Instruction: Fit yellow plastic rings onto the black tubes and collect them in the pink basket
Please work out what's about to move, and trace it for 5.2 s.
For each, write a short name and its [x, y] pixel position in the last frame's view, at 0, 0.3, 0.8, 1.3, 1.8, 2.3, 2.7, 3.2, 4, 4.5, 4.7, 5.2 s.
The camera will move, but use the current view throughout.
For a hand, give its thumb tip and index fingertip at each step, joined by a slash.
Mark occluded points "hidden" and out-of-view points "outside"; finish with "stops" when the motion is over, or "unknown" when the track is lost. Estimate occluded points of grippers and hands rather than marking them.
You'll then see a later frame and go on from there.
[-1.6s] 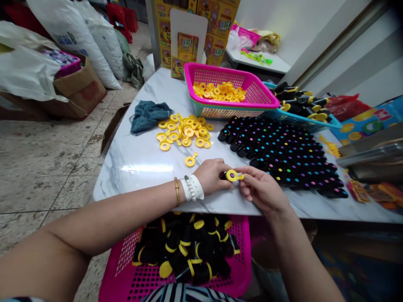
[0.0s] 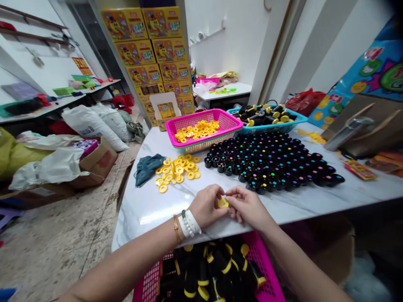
yellow plastic ring: [186, 195] [186, 195] [222, 222] [228, 223] [233, 207] [215, 193] [212, 195] [213, 196] [216, 195] [220, 196] [222, 209] [214, 287]
black tube: hidden hidden hidden [221, 166] [215, 182] [212, 195] [217, 197] [218, 197] [214, 195] [218, 198] [216, 209] hidden
left hand: [228, 208]/[223, 197] [226, 182]/[224, 176] [223, 171]/[221, 166] [223, 170]/[222, 164] [218, 187]/[218, 179] [224, 202]/[220, 195] [225, 203]/[218, 195] [224, 204]/[218, 197] [223, 205]/[219, 195] [226, 203]/[220, 199] [225, 217]/[218, 204] [196, 180]/[196, 182]
right hand: [225, 197]/[227, 197] [220, 203]/[220, 189] [223, 226]/[218, 215] [227, 229]/[228, 219] [232, 207]/[233, 205] [214, 192]/[218, 188] [214, 192]/[223, 191] [216, 188]/[224, 190] [218, 186]/[222, 192] [218, 193]/[219, 193] [220, 204]/[221, 204] [221, 204]/[221, 207]

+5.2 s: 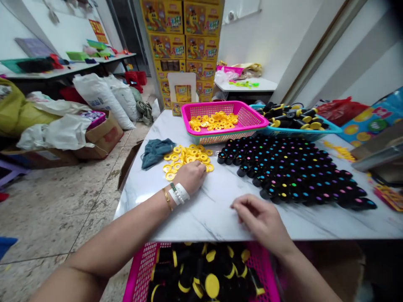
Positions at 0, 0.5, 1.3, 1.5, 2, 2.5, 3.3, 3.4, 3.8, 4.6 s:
yellow plastic ring: hidden hidden [236, 190] [238, 187] [229, 196] [232, 197] [230, 196] [231, 196] [229, 195] [231, 225]
black tube: hidden hidden [221, 155] [225, 182] [222, 197] [227, 198] [226, 197] [226, 197] [222, 196] [238, 229]
left hand: [207, 174]/[206, 176] [209, 177]/[210, 176] [225, 162]/[220, 156] [226, 187]/[225, 179] [231, 203]/[232, 196] [231, 193]/[230, 199] [229, 189]/[230, 202] [232, 195]/[233, 195] [234, 206]/[235, 201] [215, 198]/[223, 188]
right hand: [235, 206]/[233, 208] [234, 189]/[230, 187] [237, 186]/[237, 192] [243, 185]/[240, 192] [231, 190]/[228, 190] [231, 190]/[227, 189] [229, 191]/[224, 182] [230, 192]/[224, 183] [237, 188]/[226, 188] [232, 238]/[226, 223]

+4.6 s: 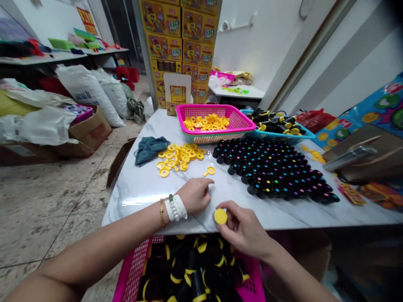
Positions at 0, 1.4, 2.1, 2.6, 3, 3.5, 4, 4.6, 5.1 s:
yellow plastic ring: [211, 171] [223, 188] [224, 186] [224, 189] [225, 189] [221, 188] [221, 188] hidden hidden
black tube: hidden hidden hidden hidden hidden hidden hidden [221, 156] [211, 186]
left hand: [207, 193]/[214, 184] [224, 194]/[220, 192] [223, 196]/[220, 192] [222, 196]/[220, 193] [225, 188]/[224, 190] [223, 197]/[222, 194] [221, 199]/[217, 194] [227, 162]/[221, 155] [212, 195]/[214, 184]
right hand: [221, 228]/[216, 215] [225, 183]/[228, 186] [223, 179]/[226, 182] [223, 181]/[226, 183] [223, 181]/[227, 181] [219, 186]/[222, 185] [219, 188]/[222, 187] [220, 218]/[219, 221] [208, 163]/[209, 172]

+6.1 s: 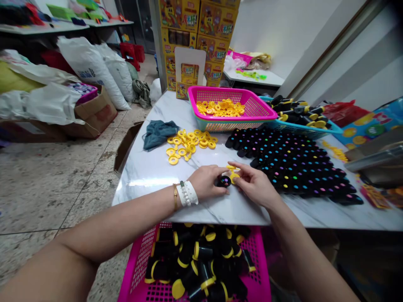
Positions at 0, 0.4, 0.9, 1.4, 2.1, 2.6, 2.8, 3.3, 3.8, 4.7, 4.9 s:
yellow plastic ring: [234, 177] [233, 184] [227, 184] [227, 182] [227, 185] hidden hidden hidden hidden hidden hidden
yellow plastic ring: [232, 168] [232, 168] [232, 168] [232, 168] [232, 168] [232, 168] [235, 172] [237, 208] [232, 183] stops
black tube: hidden hidden hidden hidden hidden hidden hidden [229, 145] [223, 181] [226, 183] [226, 186]
left hand: [228, 193]/[230, 174] [228, 196]/[224, 184] [229, 197]/[224, 188] [230, 181]/[227, 190] [232, 194]/[226, 190] [230, 198]/[230, 191] [227, 160]/[224, 150] [233, 151]/[230, 146] [232, 191]/[226, 184] [233, 182]/[231, 190] [231, 176]/[226, 192]
right hand: [234, 178]/[231, 163] [233, 180]/[238, 182] [226, 177]/[234, 180] [227, 178]/[230, 180] [226, 181]/[229, 181] [236, 190]/[238, 178] [226, 202]/[233, 174] [239, 222]/[232, 212] [236, 184]/[237, 179] [230, 176]/[236, 176] [231, 176]/[235, 178]

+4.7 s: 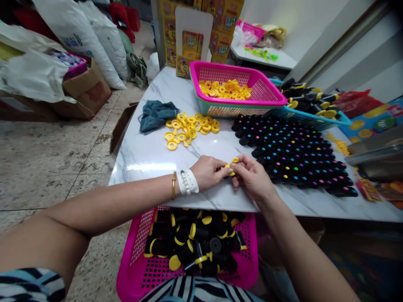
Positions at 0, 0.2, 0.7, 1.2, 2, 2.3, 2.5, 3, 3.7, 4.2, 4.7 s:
yellow plastic ring: [230, 169] [231, 171] [230, 171] [228, 196] hidden hidden hidden hidden hidden hidden hidden
black tube: [225, 171] [225, 173] [224, 171] [222, 195] hidden hidden hidden hidden hidden hidden hidden
yellow plastic ring: hidden hidden hidden hidden [223, 185] [222, 185] [224, 201] [251, 169] [245, 176] [242, 177] [241, 177]
left hand: [233, 170]/[230, 177] [232, 164]/[225, 179] [235, 183]/[229, 179] [236, 213]/[229, 201] [219, 178]/[222, 180] [239, 153]/[234, 146] [251, 147]/[240, 137] [236, 179]/[236, 171] [239, 183]/[238, 173] [244, 173]/[238, 178] [243, 171]/[238, 177]
right hand: [230, 164]/[236, 164] [232, 164]/[236, 166] [234, 165]/[233, 167] [228, 189]/[230, 190] [232, 181]/[226, 167] [222, 208]/[225, 181] [228, 211]/[224, 200] [259, 169]/[251, 165] [249, 168]/[241, 174] [245, 169]/[238, 176] [245, 169]/[237, 170]

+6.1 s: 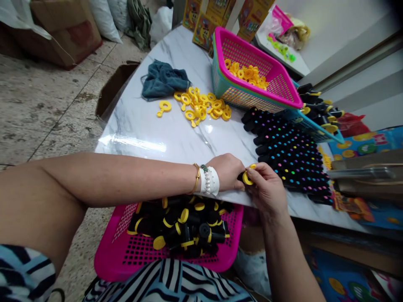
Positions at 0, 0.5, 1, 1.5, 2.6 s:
left hand: [246, 187]/[239, 177] [254, 189]/[244, 181] [260, 185]/[244, 177] [252, 174]/[244, 177] [232, 190]/[236, 181]

